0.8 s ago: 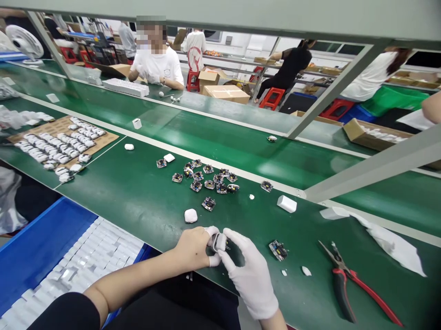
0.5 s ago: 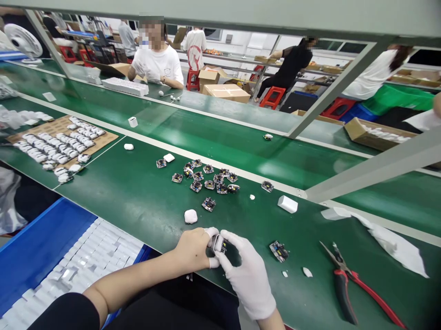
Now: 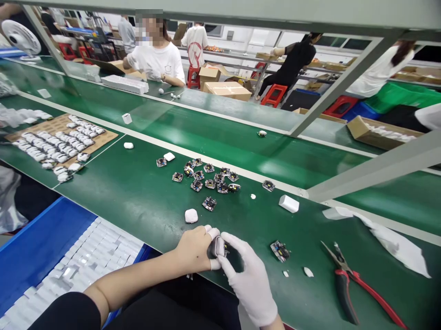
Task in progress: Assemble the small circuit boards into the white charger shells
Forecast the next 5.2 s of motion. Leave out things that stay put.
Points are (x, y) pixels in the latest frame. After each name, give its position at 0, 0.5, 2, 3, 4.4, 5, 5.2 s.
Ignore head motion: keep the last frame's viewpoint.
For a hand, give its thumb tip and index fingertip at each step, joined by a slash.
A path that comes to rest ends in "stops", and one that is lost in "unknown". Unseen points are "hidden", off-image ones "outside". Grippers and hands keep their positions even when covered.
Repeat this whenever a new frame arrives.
white charger shell: (219, 246) (220, 247) (221, 248) (217, 252) (216, 286) (222, 278) (218, 286)
small circuit board: (226, 248) (226, 249) hidden (221, 249) hidden (224, 281) (224, 290)
left hand: (219, 260)/(217, 238) (219, 262)/(218, 239) (219, 262)/(218, 238) (220, 258)/(220, 240) (218, 322)/(218, 278) (225, 319)/(220, 269) outside/(223, 275)
right hand: (223, 253)/(221, 235) (223, 252)/(223, 237) (226, 255)/(226, 236) (215, 248)/(216, 229) (217, 290)/(212, 289) (220, 290)/(235, 277) (225, 296)/(226, 303)

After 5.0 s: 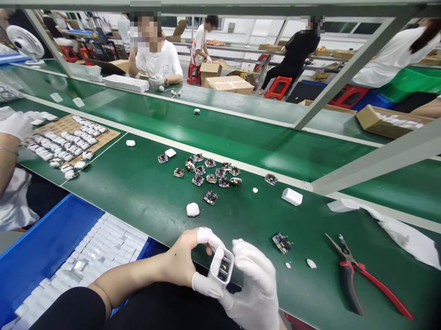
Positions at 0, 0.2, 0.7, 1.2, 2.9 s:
white charger shell: (221, 265) (218, 272) (215, 276) (213, 273) (221, 256)
small circuit board: (224, 268) (224, 275) hidden hidden (224, 258)
left hand: (224, 301)/(221, 257) (226, 322)/(223, 262) (223, 327)/(219, 269) (219, 295)/(215, 262) (213, 266)/(233, 250)
right hand: (220, 276)/(234, 262) (224, 282)/(225, 287) (221, 279)/(215, 294) (210, 266)/(214, 285) (231, 247)/(214, 231)

